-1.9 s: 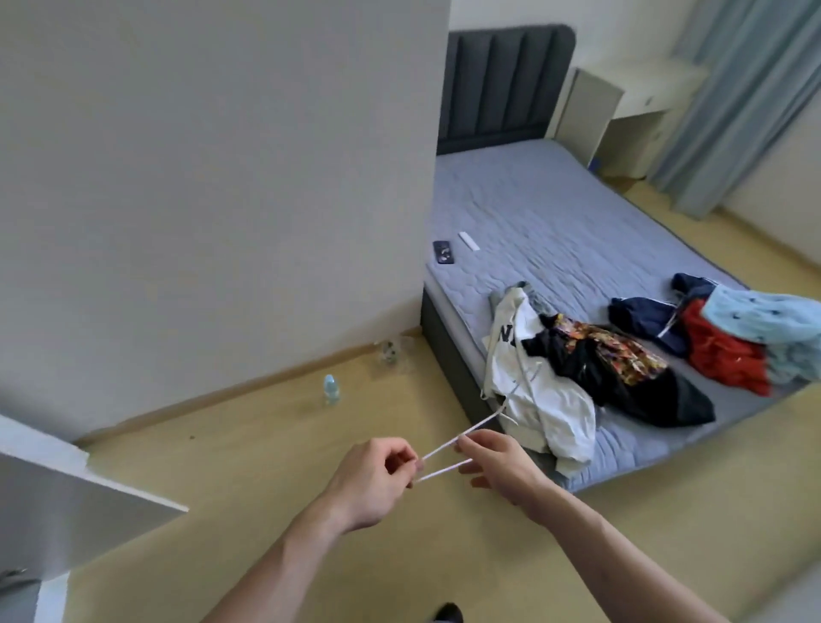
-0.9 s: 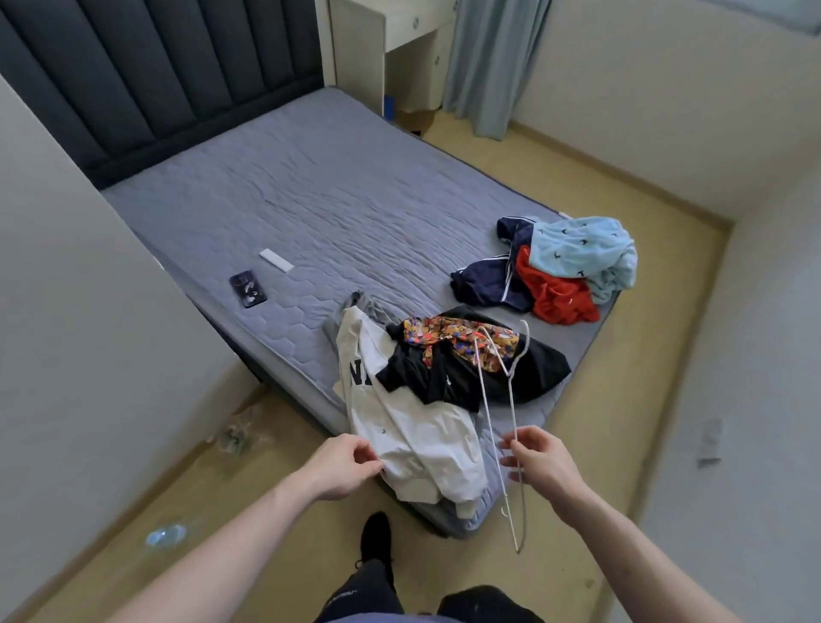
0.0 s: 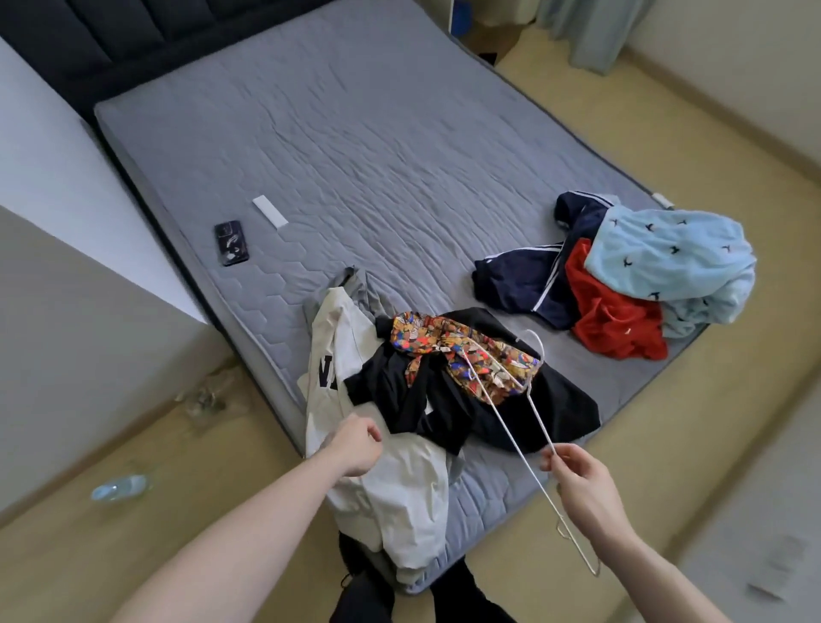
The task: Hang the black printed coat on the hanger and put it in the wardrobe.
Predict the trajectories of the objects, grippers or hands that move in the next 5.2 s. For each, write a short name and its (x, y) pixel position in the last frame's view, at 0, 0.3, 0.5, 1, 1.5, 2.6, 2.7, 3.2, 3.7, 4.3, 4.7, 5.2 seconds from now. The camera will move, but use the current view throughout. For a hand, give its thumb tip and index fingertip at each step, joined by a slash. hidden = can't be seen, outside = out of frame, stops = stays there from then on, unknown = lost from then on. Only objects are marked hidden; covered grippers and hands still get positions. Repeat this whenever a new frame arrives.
white wire hanger: (526, 434) (528, 410) (524, 439) (534, 434) (440, 498) (170, 393) (153, 391) (248, 468) (158, 491) (271, 322) outside (217, 434)
black coat with colorful print: (464, 379) (464, 381) (466, 389) (462, 412) (309, 481) (280, 494) (313, 498) (216, 517) (162, 506) (192, 484) (185, 479) (253, 445)
left hand: (379, 445)/(382, 447) (424, 414)/(428, 412) (430, 425)/(426, 421) (419, 379)/(440, 376) (197, 404)/(204, 416) outside/(69, 534) outside/(179, 550) (20, 482)/(29, 498) outside outside outside outside
right hand: (554, 458)/(539, 458) (536, 442)/(531, 448) (537, 461)/(532, 469) (506, 464)/(534, 457) (402, 488)/(437, 474) (167, 474)/(178, 477) (137, 472)/(156, 474) (161, 582)/(247, 504) (167, 549)/(149, 568) (246, 411)/(269, 410) outside/(105, 600) (208, 487)/(232, 562)

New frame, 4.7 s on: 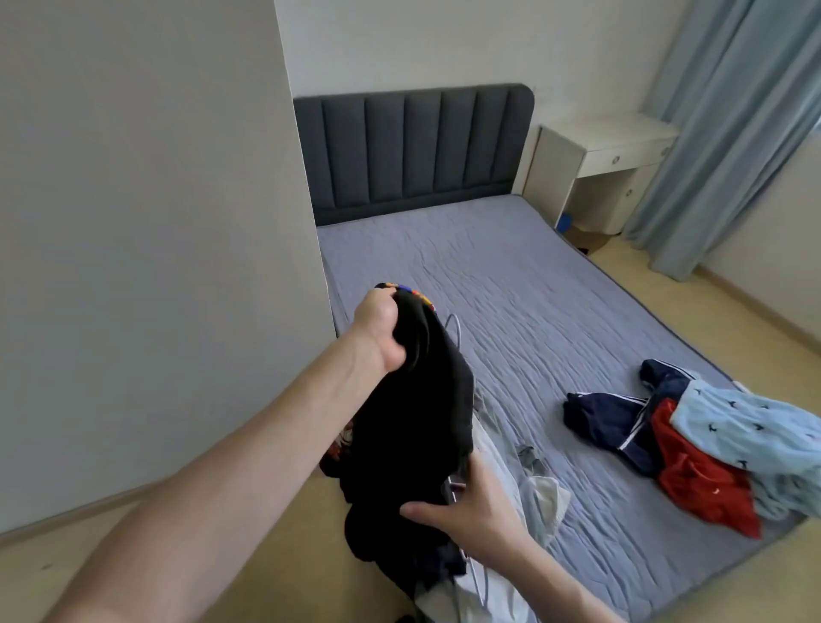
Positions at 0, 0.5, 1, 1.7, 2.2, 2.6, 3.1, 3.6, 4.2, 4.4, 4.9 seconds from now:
white wire hanger: (466, 482) (542, 370) (462, 383) (443, 418) (425, 525) (493, 574) outside outside outside outside outside
black coat with colorful print: (408, 443) (442, 441) (456, 507) (440, 557) outside outside outside outside hidden outside hidden
left hand: (406, 305)/(415, 299) (341, 321)/(345, 327) (403, 426)/(431, 391) (411, 457)/(337, 495) outside outside outside outside unknown
right hand: (402, 512)/(433, 455) (511, 404)/(542, 426) (464, 430)/(503, 433) (458, 476)/(501, 462) (481, 575)/(503, 546) (515, 582)/(550, 573) outside outside outside outside outside

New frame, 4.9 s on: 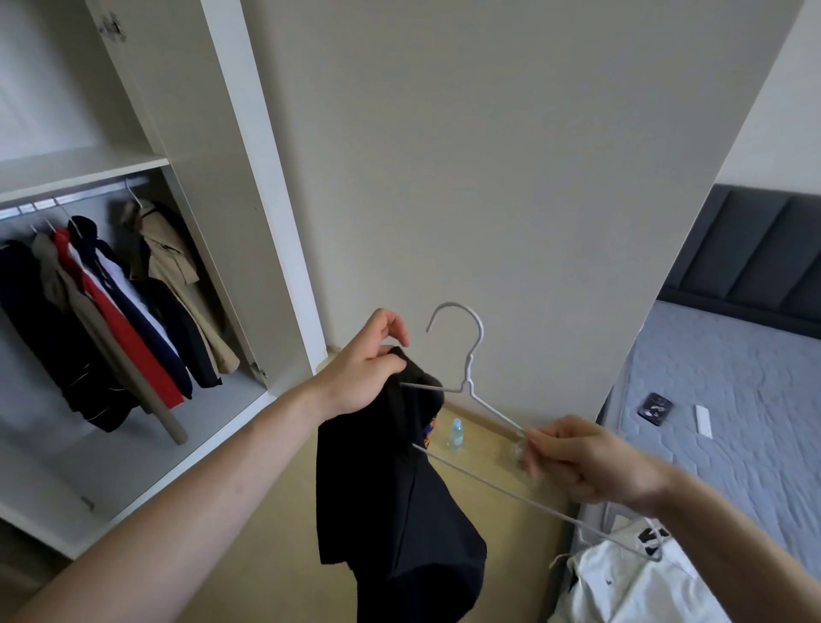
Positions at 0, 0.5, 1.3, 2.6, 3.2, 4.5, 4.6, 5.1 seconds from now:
white wire hanger: (477, 430) (474, 400) (470, 342) (445, 321) (329, 321) (79, 235) (69, 228) (9, 253)
black coat with colorful print: (391, 501) (403, 444) (385, 441) (477, 457) (368, 425) (137, 310) (132, 299) (69, 323)
left hand: (397, 362)/(404, 341) (421, 358)/(421, 324) (406, 291)/(391, 307) (407, 341)/(386, 364) (294, 351)/(301, 363) (130, 255)/(133, 278) (121, 258)/(120, 267) (21, 289)/(27, 299)
right hand: (524, 431)/(528, 473) (501, 399)/(504, 436) (443, 412)/(453, 439) (462, 434)/(443, 426) (437, 334)/(425, 308) (136, 290)/(122, 286) (120, 281)/(108, 278) (109, 278)/(99, 275)

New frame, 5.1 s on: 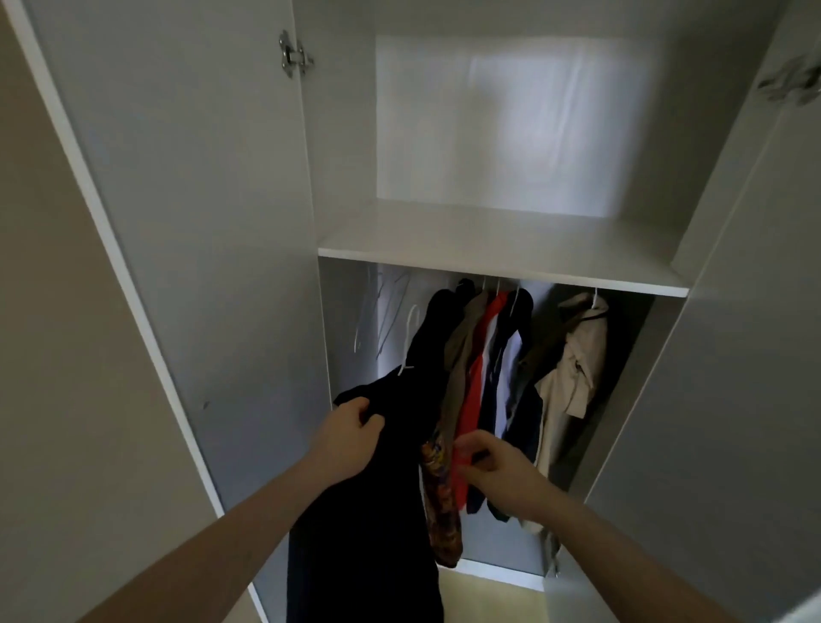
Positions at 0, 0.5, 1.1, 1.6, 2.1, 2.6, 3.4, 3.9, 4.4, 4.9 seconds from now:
white wire hanger: (404, 362) (374, 342) (376, 329) (392, 327) (419, 310) (446, 298) hidden hidden hidden (443, 289)
black coat with colorful print: (369, 507) (334, 471) (349, 464) (360, 469) (406, 428) (417, 402) (419, 399) (416, 382) stops
plain black coat: (436, 337) (430, 351) (418, 363) (430, 364) (445, 353) (464, 360) (465, 371) (447, 371) stops
left hand: (377, 415)/(371, 432) (350, 386)/(340, 397) (354, 377)/(349, 383) (368, 373)/(365, 379) (409, 342)/(410, 347) (424, 320)/(426, 324) (447, 318)/(443, 323) (390, 328)/(378, 315) (387, 330)/(391, 331) (397, 367)/(398, 367)
right hand: (461, 468)/(455, 454) (427, 372)/(431, 343) (433, 356)/(419, 330) (451, 348)/(449, 353) (468, 345)/(465, 345) (484, 348)/(478, 351) (478, 355)/(468, 354) (451, 362)/(441, 357) (451, 371)/(445, 363) (470, 412)/(464, 406)

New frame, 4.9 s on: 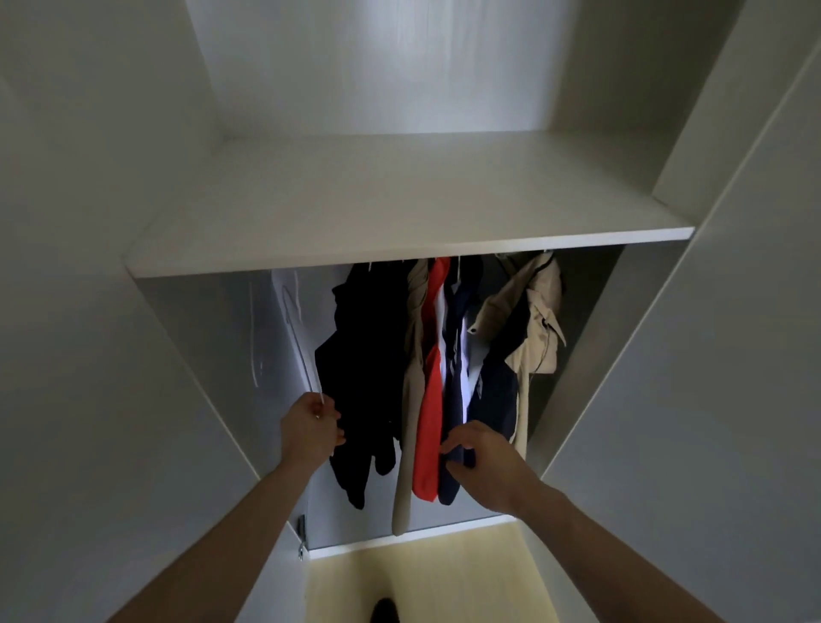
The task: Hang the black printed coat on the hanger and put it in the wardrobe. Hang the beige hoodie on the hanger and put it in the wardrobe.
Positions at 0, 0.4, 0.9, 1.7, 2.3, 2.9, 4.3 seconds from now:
white wire hanger: (298, 334) (394, 525) outside hidden hidden hidden hidden
left hand: (331, 409)/(333, 412) (384, 584)/(388, 599) outside unknown
right hand: (456, 465)/(445, 454) outside outside unknown

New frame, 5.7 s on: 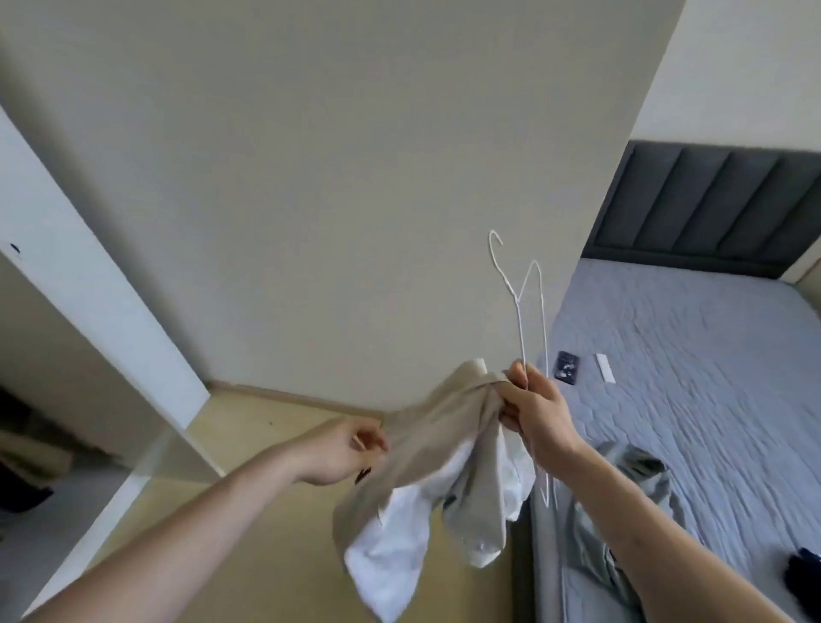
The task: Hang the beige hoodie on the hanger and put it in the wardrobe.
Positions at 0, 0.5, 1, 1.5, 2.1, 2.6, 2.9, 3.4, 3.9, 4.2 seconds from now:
white wire hanger: (532, 353) (473, 365) (496, 439) (410, 470) (402, 372) (510, 387) (481, 385) (440, 411) (419, 424) (369, 420)
beige hoodie with black letters: (430, 482) (452, 521) (403, 562) (382, 600) (441, 506) (406, 499) (363, 490) (289, 487) (242, 457) (242, 446)
left hand: (383, 456)/(387, 449) (421, 492)/(427, 464) (421, 441)/(383, 453) (410, 561)/(367, 576) (372, 516)/(363, 486) (343, 390)/(362, 398) (325, 331)/(336, 370) (286, 330)/(249, 359) (262, 306)/(219, 329) (247, 272)/(199, 299)
right hand: (496, 393)/(527, 389) (472, 415)/(493, 413) (468, 438)/(485, 466) (412, 501)/(410, 491) (426, 410)/(435, 406) (512, 418)/(521, 430) (480, 402)/(508, 438) (521, 409)/(492, 417) (501, 421)/(490, 450) (434, 415)/(424, 445)

